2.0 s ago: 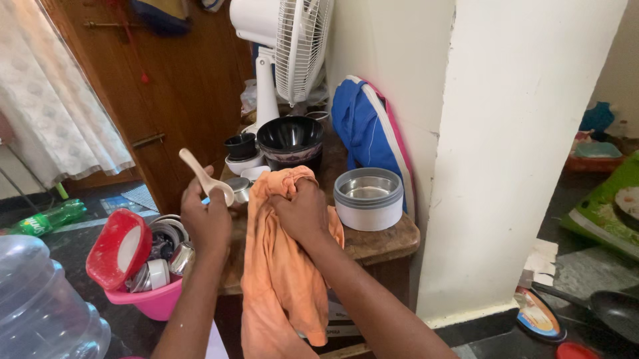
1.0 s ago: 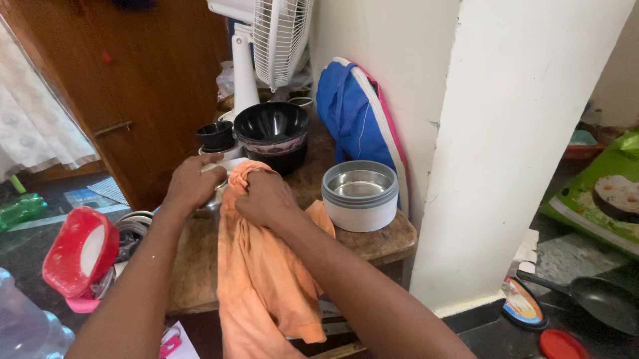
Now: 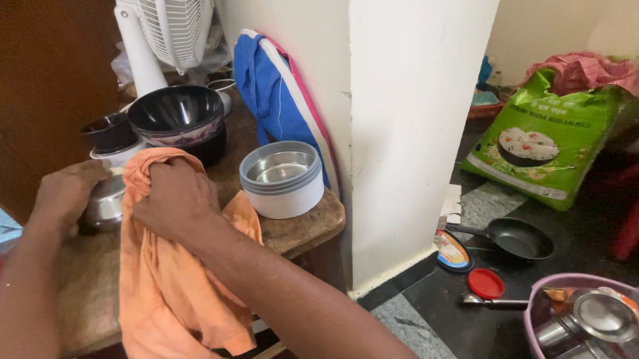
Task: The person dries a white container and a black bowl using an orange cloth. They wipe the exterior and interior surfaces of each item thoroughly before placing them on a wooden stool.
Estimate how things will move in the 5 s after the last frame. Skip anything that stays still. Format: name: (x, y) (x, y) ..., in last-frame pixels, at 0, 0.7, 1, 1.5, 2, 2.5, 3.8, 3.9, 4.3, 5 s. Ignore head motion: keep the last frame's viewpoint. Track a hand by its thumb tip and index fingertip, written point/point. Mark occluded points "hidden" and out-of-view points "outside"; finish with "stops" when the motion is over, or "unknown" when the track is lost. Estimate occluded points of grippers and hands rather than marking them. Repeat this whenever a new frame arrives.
orange cloth: (175, 279) (175, 278) (175, 276) (175, 281) (192, 302) (185, 295) (162, 281) (188, 233) (171, 277) (175, 301)
white container with grey rim: (282, 179) (282, 179) (282, 179) (282, 179) (272, 171) (186, 122) (56, 199) (69, 198) (80, 215) (85, 211)
left hand: (99, 172)/(101, 166) (87, 162)/(94, 168) (83, 162)/(91, 167) (76, 124)/(80, 116) (246, 208)/(262, 182) (151, 201)/(146, 176) outside/(30, 167) outside/(21, 172) outside/(64, 176) (19, 222)/(45, 158)
right hand: (146, 205)/(156, 183) (146, 201)/(153, 179) (147, 199)/(154, 186) (139, 196)/(150, 180) (145, 204)/(160, 180) (152, 177)/(161, 155) (129, 142)/(114, 135) (188, 62)/(180, 62) (74, 91)/(86, 113) (113, 191)/(98, 187)

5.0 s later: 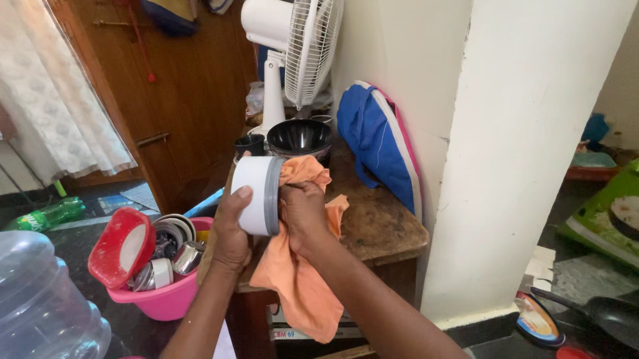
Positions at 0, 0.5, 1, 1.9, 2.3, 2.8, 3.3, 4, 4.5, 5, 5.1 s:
orange cloth: (298, 269) (302, 264) (272, 259) (272, 275) (292, 277) (294, 270) (285, 271) (324, 234) (318, 266) (312, 268) (323, 273)
white container with grey rim: (257, 195) (237, 201) (204, 176) (241, 182) (236, 188) (267, 167) (246, 188) (249, 195) (242, 200) (239, 203) (240, 207)
left hand: (245, 191)/(250, 159) (214, 179)/(249, 173) (189, 168)/(218, 146) (253, 193)/(225, 152) (241, 157)/(247, 147) (279, 180)/(266, 147) (250, 175)/(249, 146) (218, 167)/(254, 161) (224, 187)/(236, 157) (216, 187)/(244, 168) (215, 187)/(245, 171)
right hand: (276, 185)/(270, 181) (259, 219)/(258, 216) (232, 180)/(230, 176) (266, 150)/(248, 170) (273, 161)/(260, 165) (291, 139)/(267, 159) (277, 159)/(260, 169) (318, 158)/(314, 180) (270, 205)/(276, 208) (264, 184)/(269, 185) (260, 194)/(257, 185)

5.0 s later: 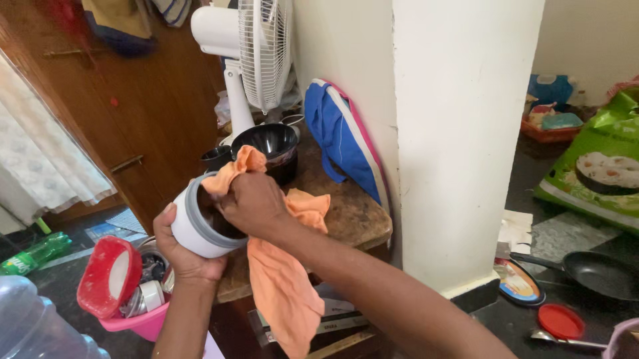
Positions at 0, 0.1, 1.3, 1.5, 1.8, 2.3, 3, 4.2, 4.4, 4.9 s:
orange cloth: (280, 267) (288, 270) (269, 251) (266, 245) (236, 219) (231, 274) (266, 260) (220, 262) (207, 298) (208, 300)
white container with grey rim: (205, 217) (207, 222) (220, 206) (215, 207) (181, 195) (192, 199) hidden hidden hidden hidden
left hand: (171, 208)/(199, 184) (170, 208)/(201, 187) (188, 209)/(198, 189) (197, 205)/(196, 196) (157, 206)/(188, 201) (164, 201)/(189, 206) (181, 200)/(210, 226) (203, 211)/(229, 231) stops
right hand: (221, 197)/(226, 197) (215, 207)/(211, 199) (247, 162)/(237, 166) (257, 156)/(251, 157) (192, 236)/(192, 223) (207, 215)/(207, 208) (208, 177)/(212, 174) (212, 198)/(222, 193) (192, 220)/(199, 206) (185, 225)/(194, 212)

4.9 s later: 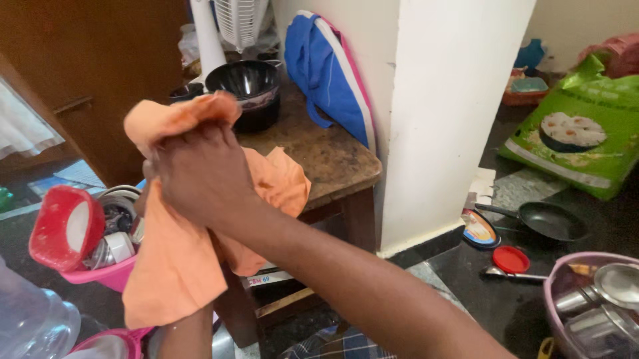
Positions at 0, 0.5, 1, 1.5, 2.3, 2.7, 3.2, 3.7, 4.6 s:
orange cloth: (185, 244) (180, 249) (165, 226) (270, 132) (261, 173) (294, 160) (278, 167) (259, 206) (268, 176)
white container with grey rim: hidden hidden hidden (199, 154) (198, 161) (195, 165) (191, 169) (187, 174) hidden
left hand: (181, 147)/(212, 171) (180, 143)/(212, 167) (180, 144)/(212, 166) (156, 146)/(194, 160) (155, 148)/(183, 156) (157, 142)/(188, 156) (166, 163)/(188, 165) (161, 155)/(188, 178) (175, 167)/(171, 174)
right hand: (154, 159)/(164, 145) (163, 161)/(188, 145) (156, 141)/(160, 138) (313, 18)/(317, 37) (194, 109)/(207, 110) (175, 141)/(192, 148) (165, 169)/(170, 156) (180, 143)/(190, 135) (166, 146)/(178, 145)

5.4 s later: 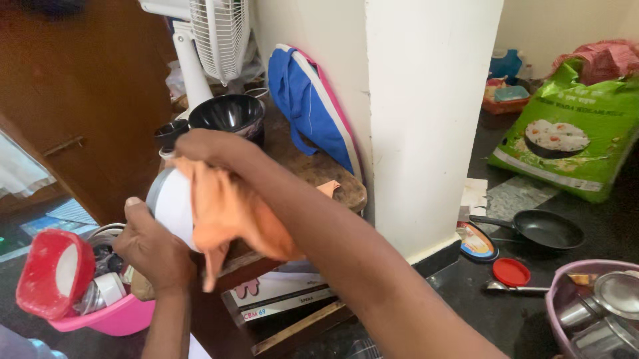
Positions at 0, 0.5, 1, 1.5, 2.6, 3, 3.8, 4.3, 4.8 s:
orange cloth: (232, 211) (229, 213) (213, 220) (212, 255) (215, 251) (264, 272) (232, 206) (213, 256) (212, 253)
white container with grey rim: (175, 204) (177, 205) (161, 201) (148, 203) (167, 208) (172, 210) (146, 201) (142, 208) (142, 198)
left hand: (134, 201)/(167, 222) (140, 202)/(174, 220) (154, 203)/(166, 207) (136, 201)/(164, 208) (147, 202)/(176, 218) (120, 206)/(146, 183) (97, 210)/(131, 173) (108, 201)/(139, 179) (120, 202)/(147, 180)
right hand: (171, 168)/(178, 168) (171, 160)/(182, 160) (167, 165)/(183, 166) (160, 159)/(177, 164) (184, 165)/(194, 166) (218, 165)/(199, 166) (175, 89)/(187, 83) (178, 204)/(188, 203) (180, 185)/(175, 188)

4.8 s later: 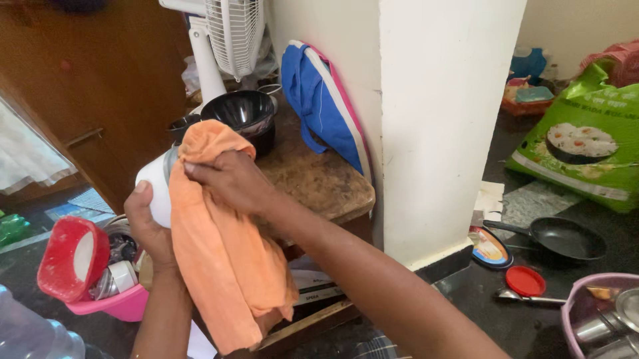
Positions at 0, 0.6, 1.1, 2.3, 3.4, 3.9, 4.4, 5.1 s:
orange cloth: (225, 244) (227, 248) (208, 246) (246, 235) (257, 195) (248, 238) (273, 217) (255, 222)
white container with grey rim: (159, 186) (165, 185) (146, 183) (175, 200) (166, 195) (165, 193) (117, 191) (123, 149)
left hand: (138, 189)/(164, 168) (149, 187)/(178, 167) (133, 197)/(157, 178) (142, 190)/(170, 163) (121, 200)/(150, 168) (134, 196)/(159, 167) (53, 200)/(84, 167) (52, 149)/(100, 126)
right hand: (196, 175)/(191, 177) (203, 163)/(199, 178) (200, 180)/(190, 182) (204, 168)/(201, 155) (244, 95)/(251, 113) (190, 180)/(187, 190) (234, 142)/(242, 152) (189, 192)/(206, 198)

